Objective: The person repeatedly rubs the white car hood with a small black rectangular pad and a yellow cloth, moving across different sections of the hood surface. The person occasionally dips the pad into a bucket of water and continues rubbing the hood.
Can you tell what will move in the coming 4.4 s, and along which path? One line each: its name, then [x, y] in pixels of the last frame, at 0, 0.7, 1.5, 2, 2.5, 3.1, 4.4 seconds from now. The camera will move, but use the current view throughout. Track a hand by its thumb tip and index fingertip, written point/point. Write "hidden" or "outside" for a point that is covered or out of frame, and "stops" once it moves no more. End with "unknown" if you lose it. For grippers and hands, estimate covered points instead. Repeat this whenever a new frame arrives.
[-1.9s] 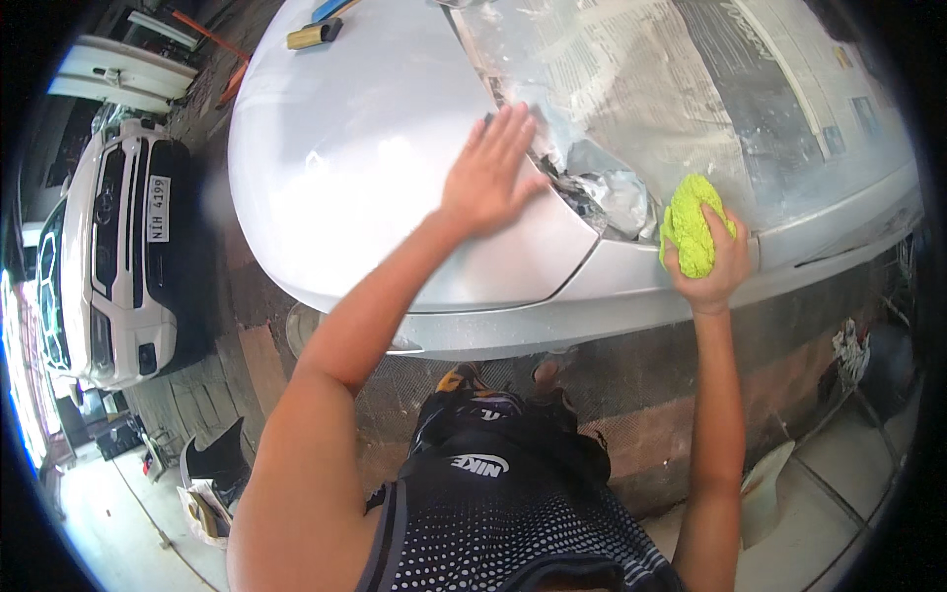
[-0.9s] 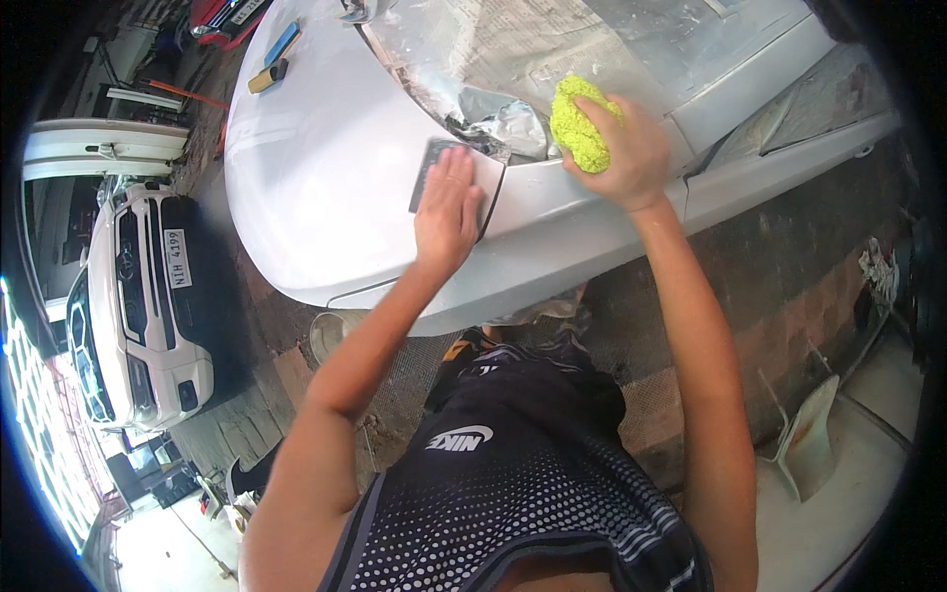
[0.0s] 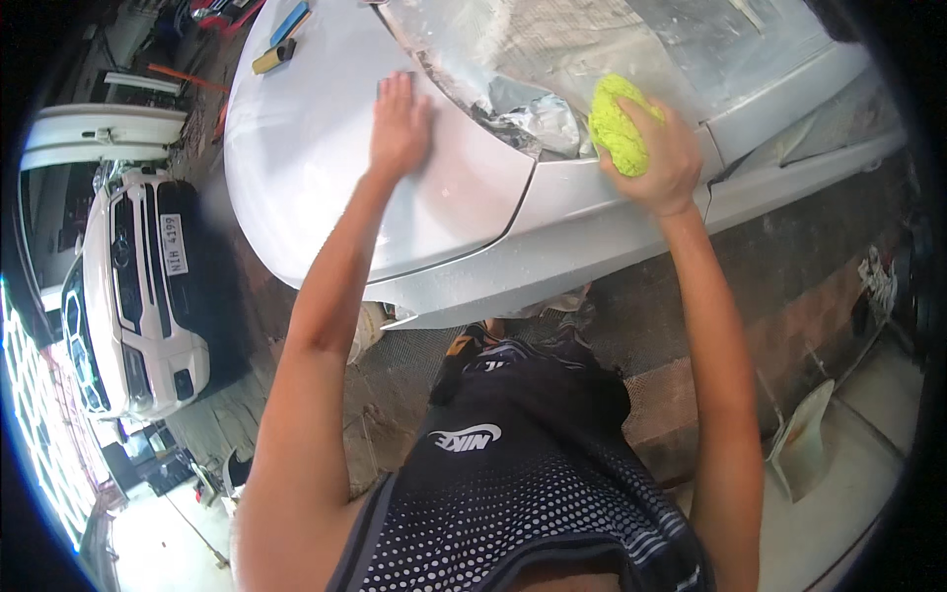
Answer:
yellow cloth: [618, 126] [635, 126] [637, 122] [644, 123] [675, 135] [671, 129] [663, 133]
small dark sandpaper sheet: [400, 81] [448, 123] [372, 162] [375, 140] [377, 121] hidden hidden
left hand: [452, 137]/[437, 100] [448, 154]/[416, 115] [416, 190]/[396, 158] [347, 131]/[322, 118] [378, 151]/[351, 125] [345, 111]/[325, 96] [364, 126]/[344, 106]
right hand: [611, 150]/[622, 105] [629, 148]/[646, 104] [634, 139]/[652, 98] [648, 142]/[666, 103] [670, 151]/[691, 112] [669, 145]/[693, 108] [660, 151]/[682, 111]

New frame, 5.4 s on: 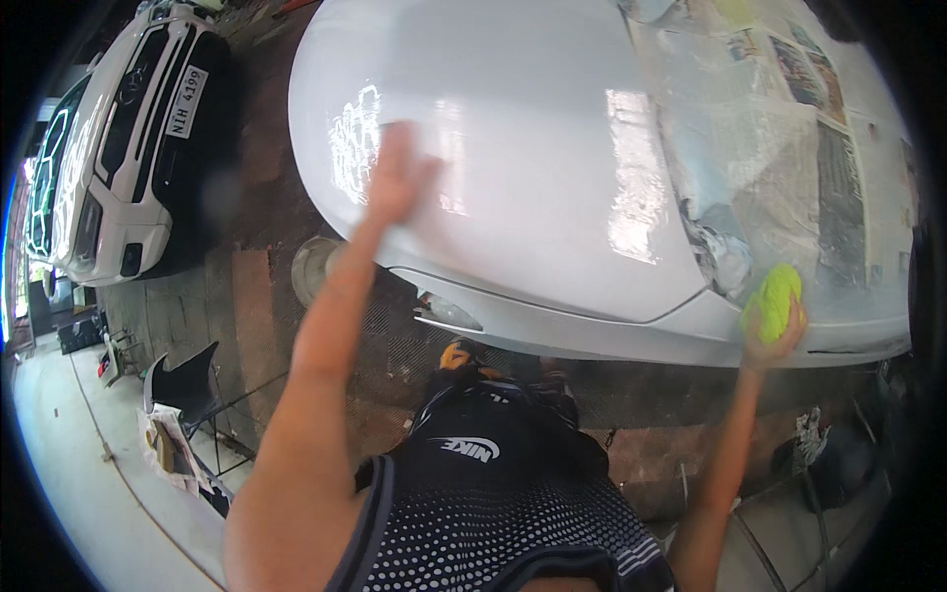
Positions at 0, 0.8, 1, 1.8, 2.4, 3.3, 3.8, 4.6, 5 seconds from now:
yellow cloth: [777, 302] [619, 62] outside [560, 30] stops
small dark sandpaper sheet: hidden [403, 227] [387, 257] [306, 252] [316, 255] [302, 299] [345, 355] [313, 373] [289, 301]
black rectangular rubber pad: outside outside outside outside outside [433, 107] [669, 215] [626, 106] [571, 145]
left hand: [439, 175]/[415, 139] [420, 264]/[411, 228] [384, 278]/[376, 255] [302, 261]/[298, 247] [308, 262]/[308, 249] [293, 309]/[289, 296] [334, 361]/[330, 348] [303, 374]/[303, 365] [280, 305]/[281, 293]
right hand: [758, 302]/[792, 294] [593, 65]/[619, 30] [547, 16]/outside outside outside [442, 144]/[453, 124] [663, 242]/[688, 222] [617, 142]/[619, 123] [579, 185]/[580, 163]

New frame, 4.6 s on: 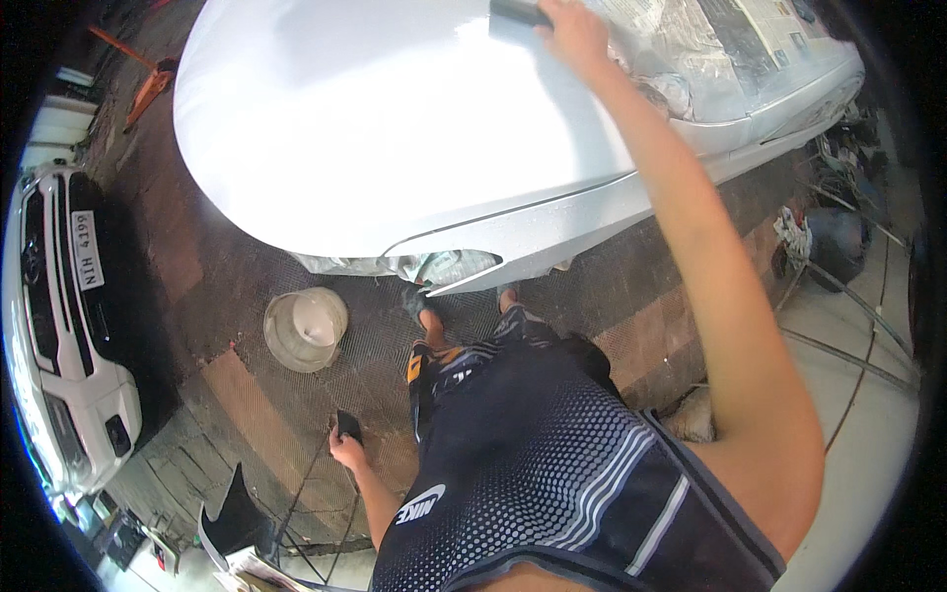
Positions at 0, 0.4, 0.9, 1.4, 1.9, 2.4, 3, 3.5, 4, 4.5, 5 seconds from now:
small dark sandpaper sheet: [348, 428] [284, 373] [296, 395] [296, 412] [278, 398] [264, 349] [271, 374] [289, 330] [298, 353] [322, 319] [320, 326]
black rectangular rubber pad: [519, 13] [493, 61] [307, 200] [431, 23] [400, 120] [316, 195] [444, 165] [343, 309] [320, 358] [337, 300] [331, 315]
left hand: [340, 434]/[334, 426] [279, 381]/[272, 370] [289, 407]/[280, 397] [285, 422]/[280, 414] [267, 411]/[264, 401] [251, 363]/[248, 348] [268, 378]/[253, 372] [277, 351]/[278, 343] [285, 374]/[306, 352] [312, 318]/[316, 320] [315, 331]/[315, 328]
right hand: [527, 44]/[522, 28] [518, 89]/[511, 69] [340, 194]/[339, 187] [442, 31]/[451, 18] [412, 150]/[415, 131] [345, 209]/[346, 198] [465, 189]/[471, 174] [341, 316]/[332, 313] [314, 368]/[311, 346] [336, 310]/[343, 295] [328, 325]/[335, 309]

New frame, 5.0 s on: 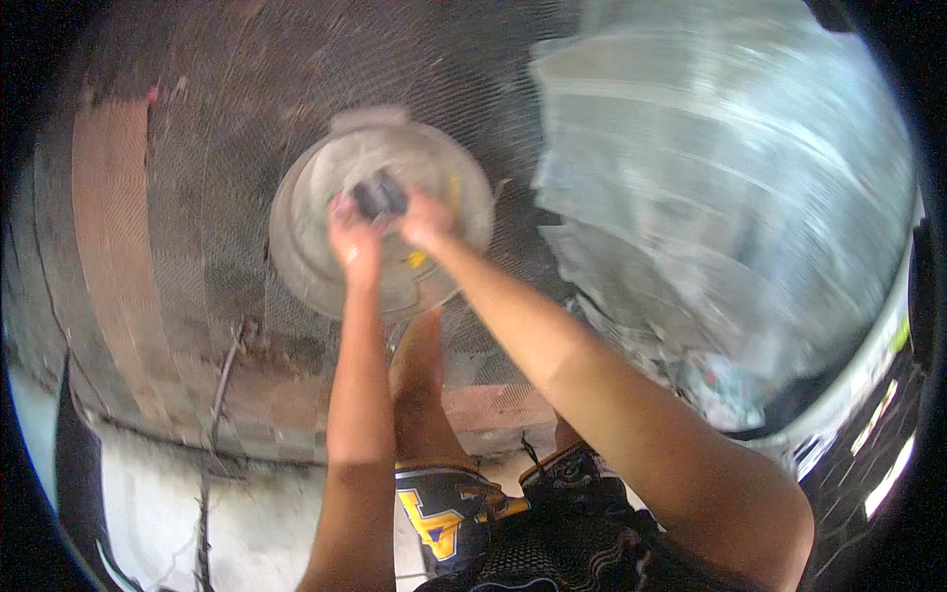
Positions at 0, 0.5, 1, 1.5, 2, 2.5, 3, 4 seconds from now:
small dark sandpaper sheet: [364, 201] [546, 295] [864, 319] [829, 343] [841, 334] hidden hidden hidden
black rectangular rubber pad: [389, 192] [813, 419] [817, 415] [813, 423] stops
left hand: [352, 204]/[346, 192] [531, 332]/[541, 213] [840, 337]/[858, 318] [826, 349]/[845, 331] [829, 344]/[848, 327] [831, 340]/[848, 323] [853, 327]/[864, 304] [846, 328]/[857, 306]
right hand: [383, 214]/[406, 189] [774, 429]/[794, 386] [800, 406]/[822, 407] stops

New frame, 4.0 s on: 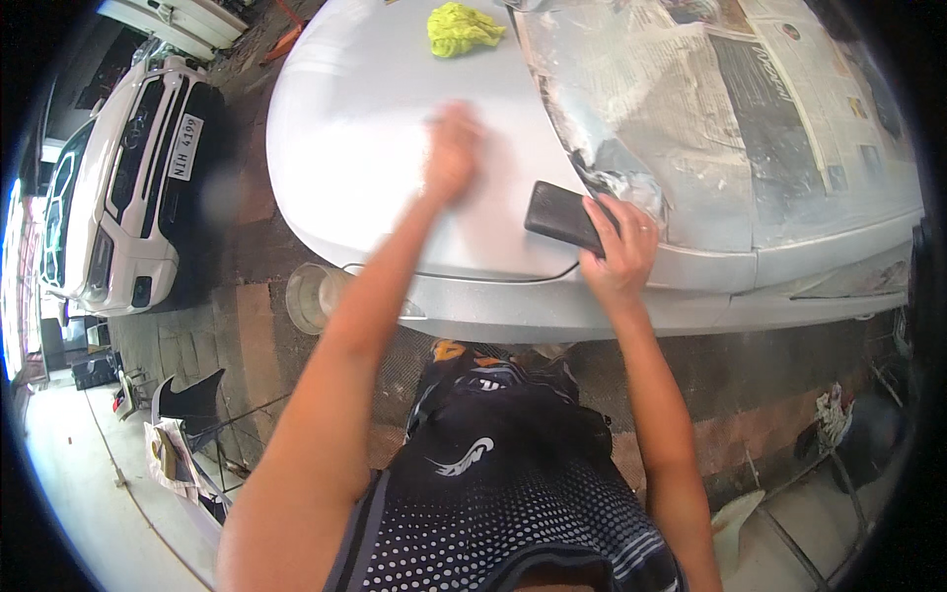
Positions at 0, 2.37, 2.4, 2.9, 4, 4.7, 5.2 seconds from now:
small dark sandpaper sheet: hidden [429, 189] [430, 188] [481, 210] hidden [455, 102] [449, 88]
black rectangular rubber pad: [567, 218] [592, 172] [589, 174] [600, 186] stops
left hand: [467, 130]/[460, 108] [415, 184]/[406, 171] [417, 186]/[405, 172] [469, 239]/[430, 170] [446, 158]/[429, 133] [486, 118]/[466, 95] [495, 107]/[489, 81]
right hand: [608, 241]/[598, 201] [588, 188]/[630, 155] [581, 193]/[623, 161] [504, 184]/[507, 193] [715, 252]/[715, 236] [870, 435]/[864, 479] [592, 246]/[612, 192]

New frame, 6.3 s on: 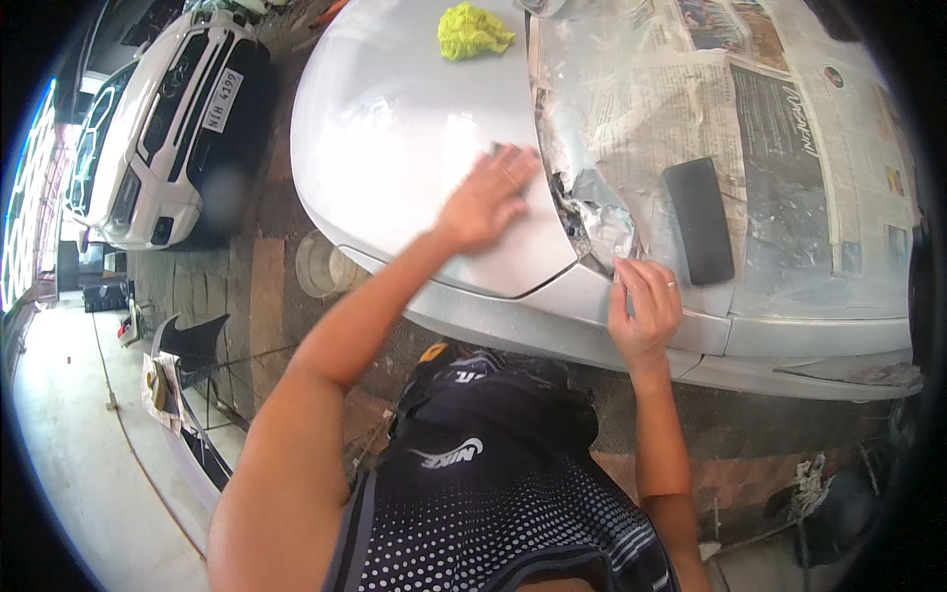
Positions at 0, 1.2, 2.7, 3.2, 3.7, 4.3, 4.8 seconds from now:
small dark sandpaper sheet: hidden [321, 141] hidden hidden [384, 107] hidden hidden
left hand: [492, 166]/[491, 130] [359, 134]/[351, 120] [356, 152]/[348, 130] [356, 124]/[351, 109] [381, 124]/[375, 100] [381, 119]/[373, 97] [355, 150]/[355, 127]
right hand: [622, 273]/[619, 255] [641, 280]/[638, 266] [677, 287]/[680, 296] [686, 286]/[690, 296] [685, 292]/[688, 302] [681, 283]/[684, 294] [680, 285]/[682, 295]

